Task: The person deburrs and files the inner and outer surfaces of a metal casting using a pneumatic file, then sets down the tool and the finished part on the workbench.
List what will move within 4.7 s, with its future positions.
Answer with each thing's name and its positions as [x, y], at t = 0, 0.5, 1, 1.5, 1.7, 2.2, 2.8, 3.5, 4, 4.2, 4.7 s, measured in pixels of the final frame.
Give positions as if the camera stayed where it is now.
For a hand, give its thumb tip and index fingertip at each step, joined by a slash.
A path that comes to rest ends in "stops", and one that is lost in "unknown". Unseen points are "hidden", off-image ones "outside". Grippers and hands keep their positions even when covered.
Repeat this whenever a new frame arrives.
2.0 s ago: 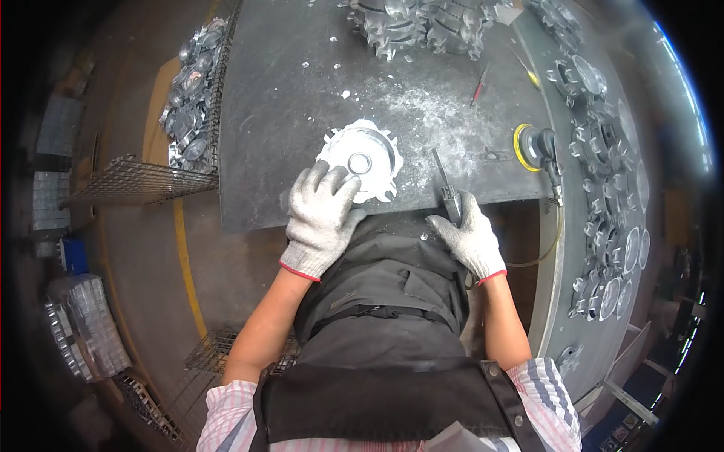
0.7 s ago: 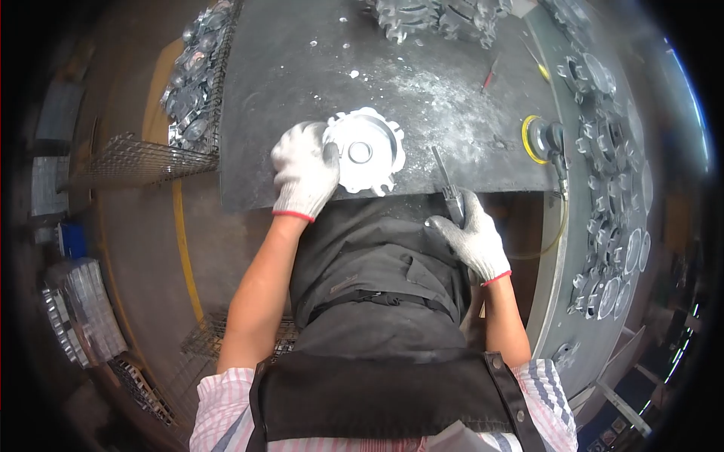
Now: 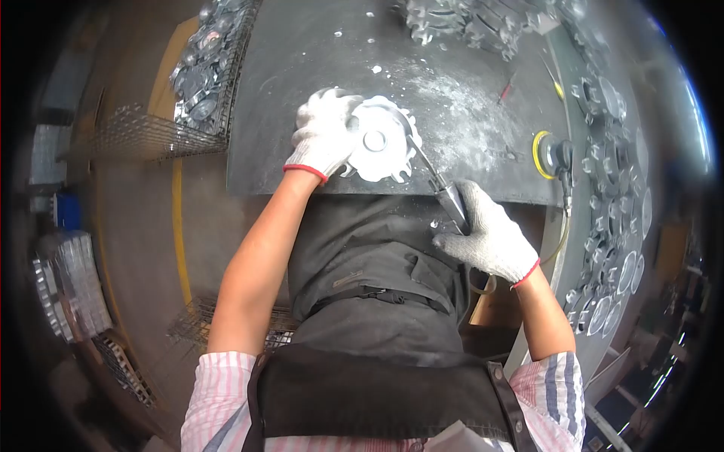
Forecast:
round finned aluminum casting: [378, 140] [392, 158] stops
pneumatic file with air hose: [450, 203] [438, 197] [427, 195] [420, 193] [419, 192] [419, 189] [421, 190] [418, 189] [419, 187] [410, 185] [410, 186]
left hand: [352, 120]/[360, 100] [370, 122]/[375, 112] [370, 123]/[375, 113] [371, 124]/[375, 113] [371, 124]/[377, 113] [374, 128]/[377, 112] [374, 131]/[377, 112] [374, 130]/[378, 112] [372, 127]/[375, 112] [370, 123]/[374, 112] [366, 120]/[374, 112]
right hand: [439, 239]/[454, 188] [436, 217]/[447, 184] [428, 204]/[430, 180] [421, 200]/[423, 181] [421, 199]/[425, 180] [419, 194]/[426, 186] [421, 197]/[427, 186] [417, 194]/[425, 190] [418, 193]/[428, 190] [409, 191]/[421, 195] [410, 190]/[420, 197]

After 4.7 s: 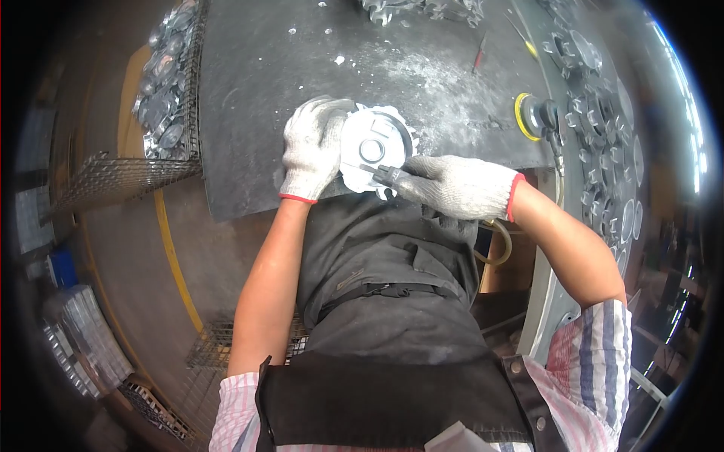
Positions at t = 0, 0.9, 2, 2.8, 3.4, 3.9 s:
pneumatic file with air hose: [398, 179] [407, 178] [435, 174] [434, 175] [414, 162] [417, 162]
left hand: [339, 116]/[345, 106] [340, 116]/[346, 106] [354, 121]/[353, 106] stops
right hand: [400, 185]/[410, 187] [407, 182]/[416, 189] [437, 177]/[442, 184] [437, 180]/[440, 183] [414, 163]/[418, 163] [418, 164]/[424, 162]

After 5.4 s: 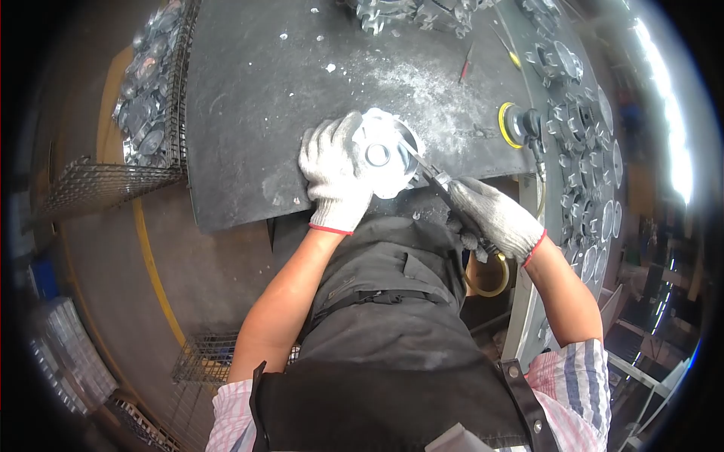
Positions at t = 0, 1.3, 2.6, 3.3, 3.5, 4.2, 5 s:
round finned aluminum casting: [380, 154] [383, 154] [382, 153] [372, 120] [361, 124] [382, 130] [341, 132]
pneumatic file with air hose: [445, 184] [436, 178] [474, 184] [479, 195] [473, 197] [471, 198] [461, 200]
left hand: [363, 141]/[355, 113] [365, 141]/[357, 115] [377, 137]/[365, 102] [336, 96]/[344, 93] [325, 105]/[330, 99] [371, 134]/[366, 117] [307, 129]/[308, 108]
right hand: [453, 185]/[444, 196] [443, 174]/[433, 188] [481, 193]/[468, 192] [469, 214]/[471, 196] [464, 214]/[466, 196] [461, 216]/[463, 196] [453, 218]/[453, 199]

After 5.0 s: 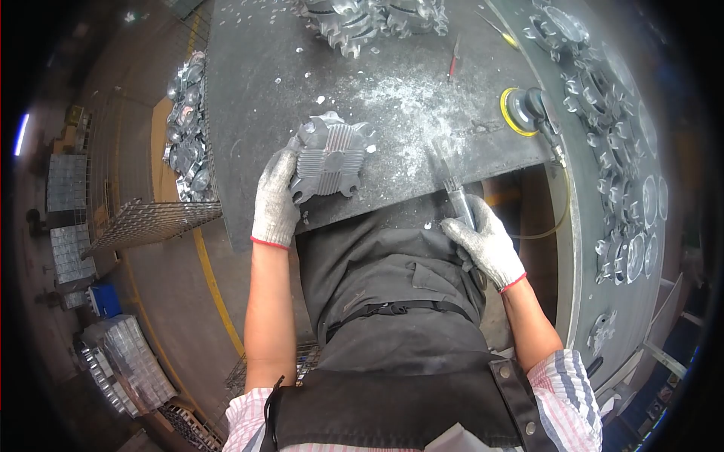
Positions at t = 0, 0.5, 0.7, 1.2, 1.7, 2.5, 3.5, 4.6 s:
round finned aluminum casting: [330, 157] [328, 157] [326, 161] [348, 146] [349, 145] [350, 146] [319, 153] [332, 151]
pneumatic file with air hose: [459, 203] [457, 203] [455, 206] [442, 184] [436, 178] [439, 172] [436, 199] [406, 214]
left hand: [297, 161]/[299, 142] [296, 164]/[295, 140] [288, 153]/[297, 141] [354, 151]/[330, 126] [355, 152]/[328, 125] [356, 152]/[330, 127] [287, 143]/[293, 139] [318, 148]/[300, 132]
right hand: [445, 224]/[456, 203] [442, 224]/[454, 202] [440, 226]/[454, 204] [438, 201]/[445, 191] [435, 191]/[443, 176] [438, 186]/[444, 166] [426, 218]/[434, 201] [405, 229]/[411, 213]

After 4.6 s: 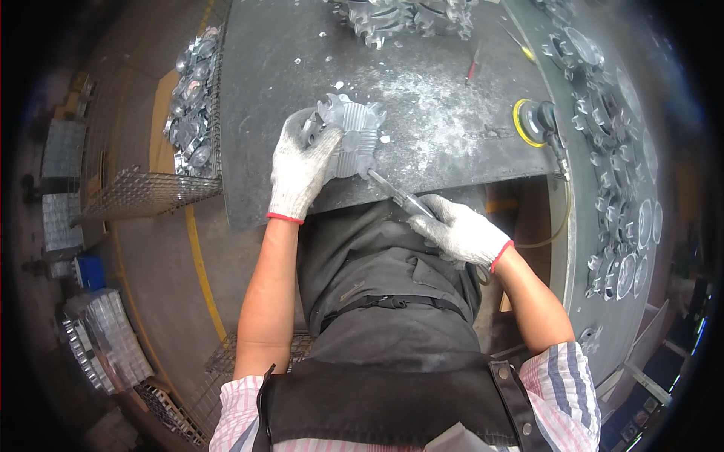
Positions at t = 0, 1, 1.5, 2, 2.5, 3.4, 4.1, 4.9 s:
round finned aluminum casting: [348, 136] [369, 116] [369, 111] [371, 113] [371, 111] [426, 82] stops
pneumatic file with air hose: [415, 207] [436, 202] [419, 175] [417, 173] [431, 209] [476, 155] [477, 144] [470, 145]
left hand: [336, 131]/[317, 112] [387, 84]/[359, 72] [384, 76]/[370, 79] [383, 76]/[368, 81] [393, 71]/[382, 77] [439, 64]/[432, 64] [434, 63]/[430, 65] [427, 68]/[434, 65]
right hand: [414, 221]/[419, 207] [428, 224]/[441, 187] [425, 211]/[432, 161] [426, 200]/[430, 160] [429, 232]/[434, 202] [468, 192]/[485, 136] [472, 169]/[485, 124] [465, 166]/[476, 123]

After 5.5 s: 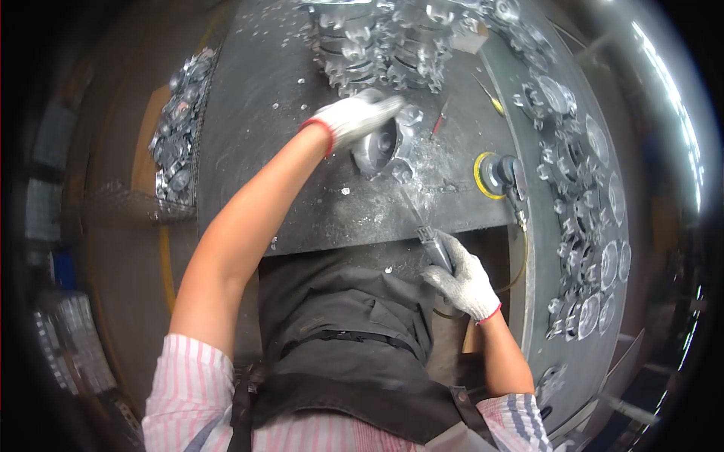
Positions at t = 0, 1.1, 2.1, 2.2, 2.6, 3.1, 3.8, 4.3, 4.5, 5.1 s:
round finned aluminum casting: [385, 145] [310, 208] [311, 215] [313, 214] [323, 219] [328, 219] [323, 218] [303, 218] [307, 218] [312, 226]
pneumatic file with air hose: [434, 249] [391, 253] [392, 235] [392, 241] [383, 251] [392, 251] [382, 246] [401, 248] [401, 257] [384, 256]
left hand: [402, 106]/[381, 103] [288, 200]/[279, 165] [283, 217]/[278, 178] [284, 217]/[280, 178] [290, 234]/[296, 189] [298, 228]/[304, 185] [288, 231]/[296, 185] [281, 200]/[276, 178] [286, 204]/[281, 183] [292, 206]/[285, 188]
right hand: [423, 273]/[434, 233] [383, 267]/[390, 252] [394, 241]/[381, 237] [392, 248]/[383, 242] [380, 260]/[379, 255] [385, 263]/[387, 254] [383, 258]/[376, 254] [393, 260]/[394, 239] [390, 273]/[396, 253] [369, 270]/[383, 256]

